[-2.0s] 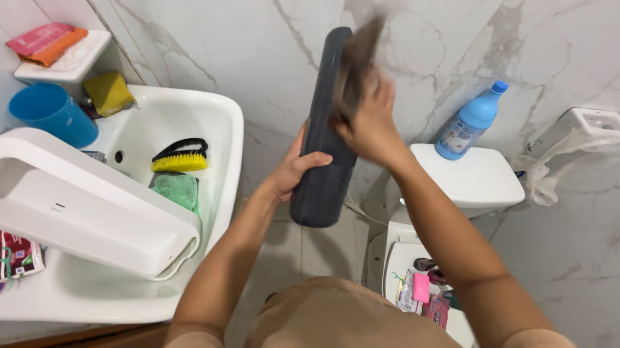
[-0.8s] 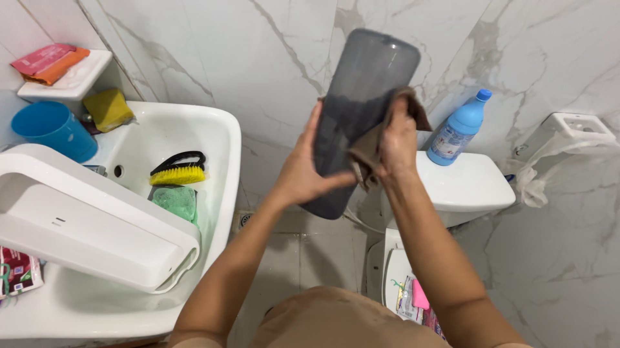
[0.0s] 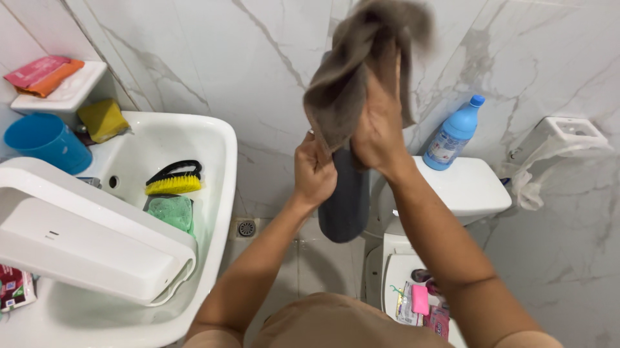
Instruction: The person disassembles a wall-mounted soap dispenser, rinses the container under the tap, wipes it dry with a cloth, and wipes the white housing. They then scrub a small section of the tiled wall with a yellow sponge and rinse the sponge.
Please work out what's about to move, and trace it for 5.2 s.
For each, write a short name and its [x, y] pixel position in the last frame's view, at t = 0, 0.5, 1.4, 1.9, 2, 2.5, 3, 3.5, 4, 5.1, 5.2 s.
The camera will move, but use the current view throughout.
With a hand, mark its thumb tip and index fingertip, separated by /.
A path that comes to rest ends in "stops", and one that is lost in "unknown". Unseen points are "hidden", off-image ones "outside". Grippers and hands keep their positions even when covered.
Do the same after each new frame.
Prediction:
smoky gray translucent container: [345, 164] [325, 178] [297, 135] [306, 135] [312, 133] [301, 131] [308, 131] [368, 122] [366, 189] [291, 138] [285, 135]
brown cloth: [358, 63] [291, 132] [308, 64] [353, 72] [321, 70] [342, 106] [342, 153] [351, 200] hidden [322, 187] [323, 173]
left hand: [332, 136]/[341, 133] [333, 137]/[324, 159] [270, 105]/[285, 140] [270, 111]/[286, 148] [263, 107]/[294, 133] [251, 108]/[289, 115] [265, 75]/[296, 92] [318, 204]/[323, 135] [280, 125]/[310, 130] [294, 113]/[249, 94] [290, 112]/[238, 89]
right hand: [344, 109]/[335, 88] [320, 108]/[336, 109] [302, 131]/[309, 97] [323, 100]/[325, 85] [322, 60]/[317, 39] [325, 120]/[320, 112] [345, 130]/[325, 127] [358, 170]/[331, 150] [367, 171]/[337, 173] [342, 144]/[300, 154] [335, 142]/[309, 148]

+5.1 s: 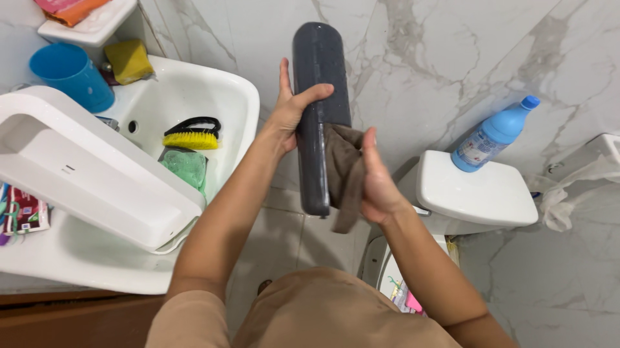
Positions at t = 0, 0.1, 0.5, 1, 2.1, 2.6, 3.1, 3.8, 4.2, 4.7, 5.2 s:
smoky gray translucent container: [318, 118] [312, 114] [310, 116] [333, 124] [301, 148] [308, 144] [315, 139] [313, 132] [314, 137] [316, 139] [324, 146]
brown cloth: [344, 174] [347, 159] [353, 138] hidden hidden hidden [327, 149] [344, 157] [341, 164] [336, 174] [322, 179]
left hand: [326, 91]/[280, 64] [323, 89]/[270, 57] [312, 89]/[271, 66] [339, 101]/[293, 70] [290, 131]/[296, 121] [301, 124]/[286, 102] [301, 120]/[295, 105] [308, 120]/[285, 92] [313, 125]/[279, 95] [319, 134]/[280, 92] [342, 161]/[293, 113]
right hand: [373, 132]/[325, 136] [365, 129]/[336, 131] [358, 151]/[336, 147] [397, 146]/[346, 136] [332, 183]/[311, 158] [338, 180]/[323, 150] [341, 168]/[337, 157] [333, 172]/[349, 134] [352, 165]/[333, 169] [345, 152]/[322, 151] [331, 151]/[336, 104]

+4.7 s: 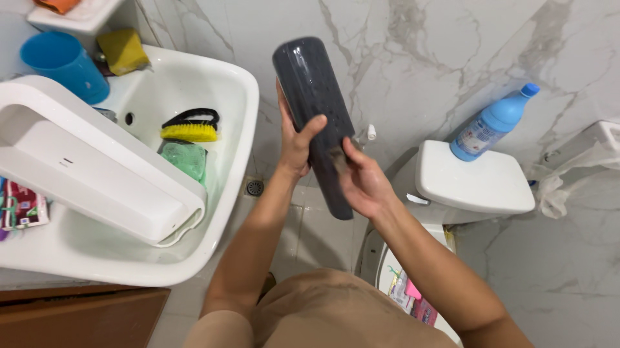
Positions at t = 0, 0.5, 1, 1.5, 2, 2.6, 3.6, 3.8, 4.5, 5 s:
smoky gray translucent container: [320, 124] [327, 131] [282, 129] [231, 125] [213, 128] [236, 133] [242, 104] [228, 82] [255, 103] [236, 79]
brown cloth: [339, 159] [325, 164] [310, 169] [265, 161] [215, 76] [211, 69] [263, 54] [273, 70] [274, 75] [288, 128]
left hand: [323, 118]/[283, 75] [346, 146]/[296, 96] [296, 148]/[245, 96] [250, 145]/[180, 90] [239, 142]/[176, 86] [257, 146]/[230, 100] [251, 75]/[212, 46] [187, 27]/[190, 27] [201, 43]/[204, 53] [152, 62]/[187, 53]
right hand: [349, 137]/[326, 136] [335, 137]/[341, 87] [306, 128]/[290, 86] [261, 136]/[262, 96] [228, 124]/[214, 107] [223, 65]/[226, 21] [263, 14]/[241, 10] [254, 44]/[230, 47] [258, 81]/[250, 92] [304, 89]/[273, 90]

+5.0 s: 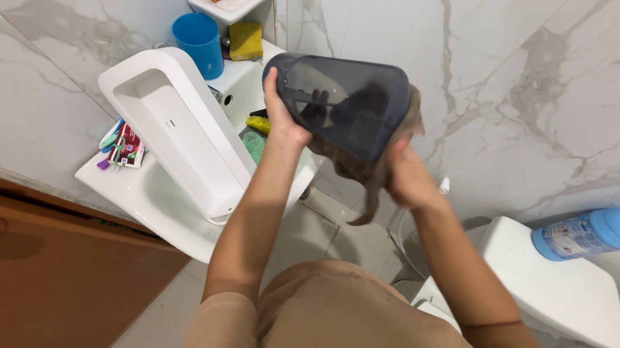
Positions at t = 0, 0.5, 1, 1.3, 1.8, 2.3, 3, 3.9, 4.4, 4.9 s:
smoky gray translucent container: [339, 104] [394, 80] [418, 77] [359, 96] [333, 104] [365, 120] [365, 124] [353, 121] [358, 115] [375, 112]
brown cloth: [373, 166] [434, 120] [474, 76] [382, 133] [384, 136] [337, 110] [352, 118] [366, 141] [360, 153] [376, 151]
left hand: [271, 68]/[303, 66] [308, 93]/[272, 67] [333, 137]/[304, 74] [272, 101]/[289, 87] [301, 77]/[265, 90] [307, 76]/[291, 79] [347, 88]/[319, 74] [309, 75]/[277, 102] [308, 81]/[281, 78] [324, 90]/[295, 71]
right hand: [406, 138]/[370, 124] [465, 83]/[461, 79] [502, 43]/[498, 37] [408, 99]/[406, 92] [392, 142]/[403, 116] [320, 146]/[326, 118] [321, 169]/[323, 110] [346, 161]/[369, 151] [348, 159]/[348, 143] [364, 130]/[372, 118]

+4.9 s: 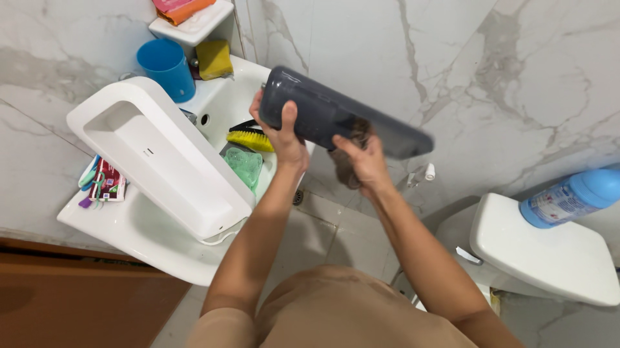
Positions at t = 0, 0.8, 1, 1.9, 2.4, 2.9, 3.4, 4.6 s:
smoky gray translucent container: [341, 118] [251, 91] [215, 89] outside outside [130, 166] [158, 193] [158, 193]
brown cloth: [351, 155] [332, 159] [302, 163] [177, 123] [243, 180] [315, 129] [301, 167] [257, 28]
white plastic dispenser housing: [161, 159] [161, 159] [161, 159] [161, 159] [197, 143] [294, 66] [263, 112] [251, 115]
left hand: [287, 105]/[259, 89] [270, 118]/[286, 102] [255, 121]/[241, 94] [126, 219]/[12, 233] [151, 203]/[46, 208] [216, 187]/[137, 178] [226, 175]/[168, 155] [281, 163]/[241, 135]
right hand: [335, 137]/[342, 124] [329, 154]/[323, 136] [301, 154]/[302, 137] [176, 95]/[168, 79] [221, 136]/[236, 107] [313, 76]/[335, 50] [282, 109]/[296, 87] [268, 99]/[264, 59]

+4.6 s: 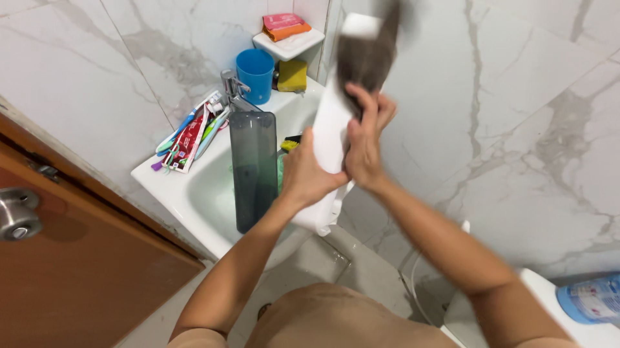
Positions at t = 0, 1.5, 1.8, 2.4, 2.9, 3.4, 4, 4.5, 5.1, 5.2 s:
brown cloth: [368, 58] [320, 171] [347, 158] [386, 105] [427, 89] [339, 164] [352, 147] [381, 112] [333, 172] [380, 189]
white plastic dispenser housing: [334, 126] [304, 105] [304, 113] [329, 127] [357, 129] [314, 96] [306, 88] [337, 102] [293, 83] [292, 83]
left hand: [348, 173]/[318, 140] [309, 153]/[285, 122] [305, 160]/[284, 126] [322, 178]/[301, 145] [334, 186]/[313, 160] [311, 144]/[289, 114] [317, 126]/[283, 97] [336, 98]/[334, 100] [281, 115]/[294, 113] [261, 112]/[273, 99]
right hand: [359, 117]/[363, 83] [318, 194]/[310, 191] [380, 143]/[366, 150] [410, 81]/[446, 54] [434, 27]/[403, 35] [360, 147]/[360, 133] [352, 140]/[353, 123] [393, 92]/[377, 92] [331, 203]/[331, 182] [361, 205]/[366, 177]

